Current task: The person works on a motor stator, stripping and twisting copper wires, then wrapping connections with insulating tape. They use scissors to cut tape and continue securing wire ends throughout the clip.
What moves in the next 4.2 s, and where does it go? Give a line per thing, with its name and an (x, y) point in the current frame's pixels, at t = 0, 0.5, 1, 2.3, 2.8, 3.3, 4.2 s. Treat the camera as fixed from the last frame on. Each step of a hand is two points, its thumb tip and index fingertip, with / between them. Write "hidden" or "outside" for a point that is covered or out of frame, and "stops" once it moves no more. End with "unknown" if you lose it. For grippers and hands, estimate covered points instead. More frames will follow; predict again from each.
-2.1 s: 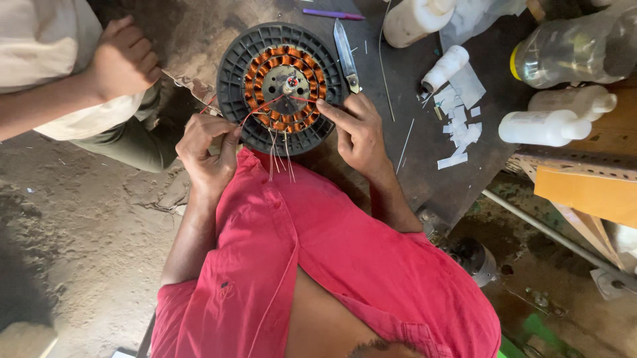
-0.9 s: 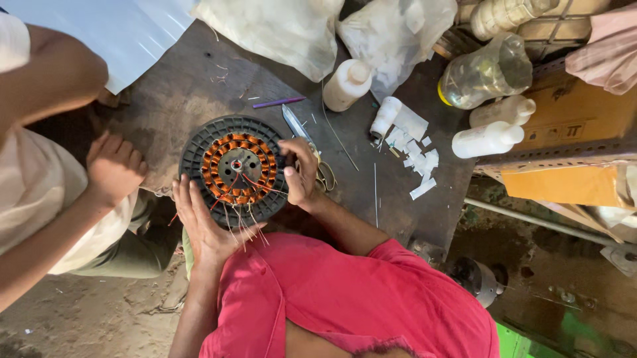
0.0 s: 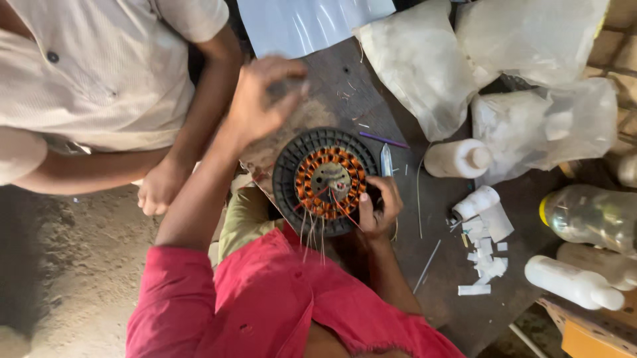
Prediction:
copper-wound stator on black spool: (328, 182) (299, 264) (303, 257) (310, 167) (345, 195) (355, 160) (371, 135)
right hand: (364, 197)/(370, 183) (322, 291)/(335, 280) (322, 288)/(334, 274) (311, 198)/(321, 178) (352, 225)/(362, 211) (364, 181)/(375, 167) (402, 170)/(414, 138)

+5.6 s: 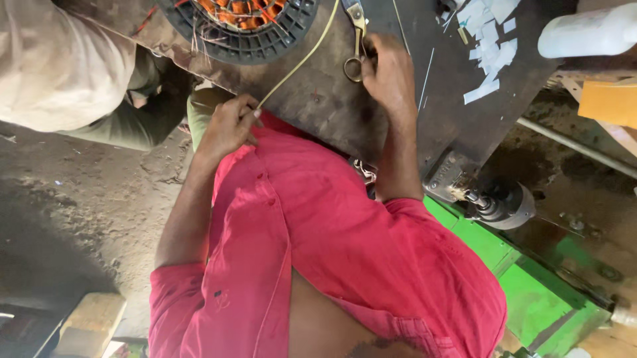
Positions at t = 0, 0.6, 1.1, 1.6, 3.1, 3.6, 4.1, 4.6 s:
brass-handled scissors: (357, 22) (372, 111) (308, 112) (304, 112) (336, 97) (333, 111) stops
long yellow insulating sleeve: (305, 60) (299, 70) (299, 70) (294, 70) (316, 32) (324, 35) (308, 71) (311, 73)
left hand: (256, 112)/(258, 109) (275, 96)/(281, 94) (274, 97)/(282, 96) (271, 94)/(279, 98) (288, 92)/(292, 91) (291, 95)/(293, 93) stops
right hand: (361, 55)/(366, 30) (387, 126)/(379, 128) (324, 138)/(333, 129) (316, 137)/(328, 134) (351, 129)/(362, 128) (348, 142)/(358, 133) (355, 136)/(359, 131) (344, 141)/(343, 124)

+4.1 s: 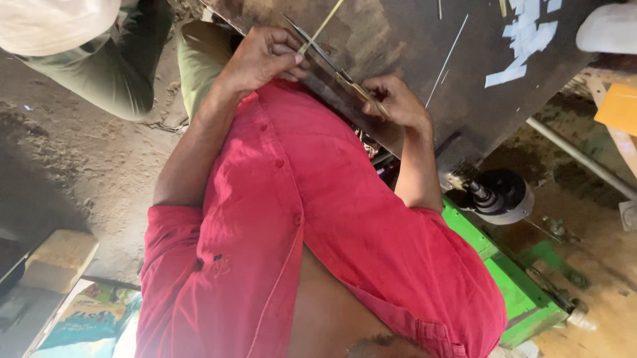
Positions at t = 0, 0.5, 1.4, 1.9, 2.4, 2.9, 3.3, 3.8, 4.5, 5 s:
brass-handled scissors: (344, 78) (341, 77) (378, 67) (363, 61) (357, 68) (352, 65) (350, 66) (390, 63) (367, 51) (373, 56)
long yellow insulating sleeve: (323, 24) (327, 27) (337, 31) (315, 22) (325, 23) (332, 26) (339, 22) (339, 22) outside outside
short yellow sleeve piece: hidden hidden (302, 27) (304, 30) (306, 41) (310, 44) (311, 43) (314, 13) (312, 23) (314, 30)
short yellow sleeve piece: hidden hidden hidden hidden hidden hidden (317, 41) (320, 10) hidden hidden
left hand: (298, 55)/(300, 53) (301, 55)/(304, 53) (299, 31)/(302, 27) (305, 36)/(307, 31) (302, 47)/(307, 40) (306, 50)/(312, 41) (306, 51)/(313, 36) (312, 21)/(314, 10) (313, 32)/(316, 23) (315, 39)/(316, 26)
right hand: (363, 111)/(366, 104) (350, 114)/(351, 94) (381, 106)/(393, 97) (362, 99)/(383, 93) (376, 105)/(381, 97) (369, 104)/(375, 95) (363, 107)/(374, 100) (389, 99)/(399, 93) (365, 89)/(380, 82) (373, 90)/(387, 87)

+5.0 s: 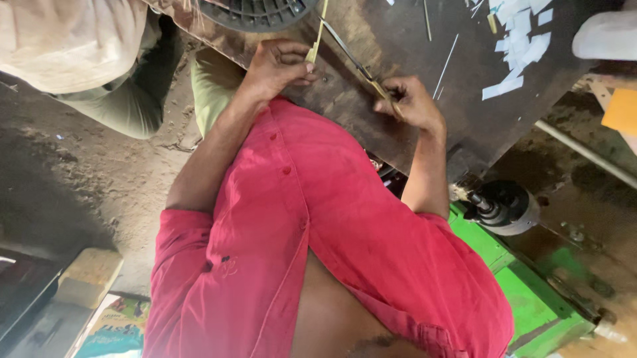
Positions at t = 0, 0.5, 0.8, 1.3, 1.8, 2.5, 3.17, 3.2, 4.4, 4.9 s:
copper-wound stator on black spool: (257, 8) (257, 8) (257, 8) (257, 8) (257, 8) (257, 8) outside outside (226, 58) (226, 58)
brass-handled scissors: (367, 76) (365, 82) (375, 85) (409, 71) (442, 36) (381, 59) stops
long yellow insulating sleeve: (321, 25) (339, 50) (354, 48) (354, 35) (351, 5) stops
short yellow sleeve piece: (311, 56) (319, 70) (331, 67) (375, 148) (330, 126) (283, 103) (322, 4) (328, 10) (369, 49) (352, 47)
bunch of yellow sleeve pieces: hidden hidden hidden (378, 149) (367, 211) (344, 339) stops
left hand: (311, 64)/(313, 51) (315, 75)/(318, 68) (326, 74)/(331, 64) (337, 156)/(358, 141) (306, 304)/(370, 332) (273, 117)/(270, 77) (175, 12)/outside (186, 33)/outside (263, 89)/(274, 36) (261, 88)/(278, 36)
right hand: (371, 107)/(385, 103) (371, 122)/(384, 106) (372, 125)/(389, 115) (388, 95)/(396, 95) (398, 70)/(428, 46) (282, 112)/(280, 94) outside outside (361, 53)/(359, 31) (305, 62)/(296, 52)

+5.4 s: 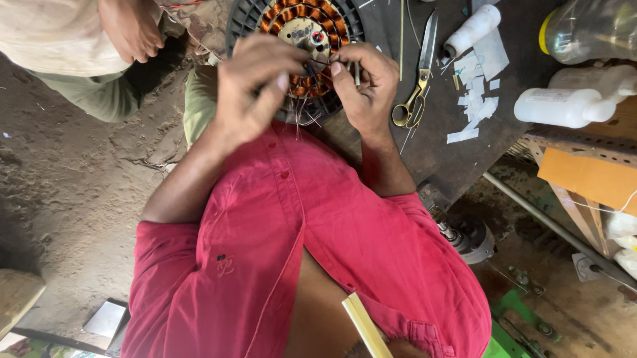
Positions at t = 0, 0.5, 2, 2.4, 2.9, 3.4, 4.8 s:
short yellow sleeve piece: (356, 73) hidden (372, 42) (373, 43) (353, 53) (337, 66) hidden
left hand: (292, 81)/(305, 66) (337, 65)/(341, 51) (328, 69)/(330, 65) (330, 68)/(330, 65) (341, 63)/(328, 50) (317, 70)/(319, 52) (321, 95)/(315, 86)
right hand: (338, 63)/(338, 59) (357, 54)/(356, 50) (390, 38)/(387, 35) (389, 39)/(387, 33) (352, 58)/(358, 43) (359, 69)/(354, 64) (324, 89)/(329, 82)

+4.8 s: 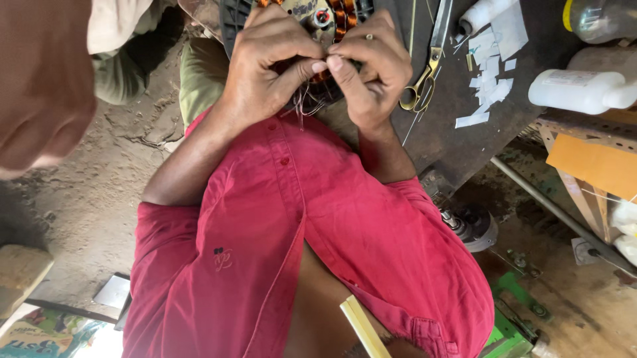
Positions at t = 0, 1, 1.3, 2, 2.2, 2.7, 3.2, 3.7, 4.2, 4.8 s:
short yellow sleeve piece: (369, 38) (379, 26) (358, 39) (328, 53) (325, 54) (318, 57) (318, 57) (318, 57) hidden hidden
left hand: (326, 66)/(320, 55) (319, 63)/(316, 60) (320, 63)/(317, 59) (312, 55)/(319, 45) (304, 65)/(312, 54) (267, 94)/(277, 68) (256, 24)/(258, 29) (320, 58)/(303, 38) (325, 63)/(320, 59) (318, 56)/(313, 53)
right hand: (330, 59)/(335, 51) (379, 33)/(395, 3) (359, 46)/(373, 25) (333, 55)/(342, 48) (327, 74)/(343, 71) (357, 94)/(362, 69) (375, 39)/(377, 35) (343, 53)/(347, 51) (336, 58)/(345, 56) (405, 290)/(436, 300)

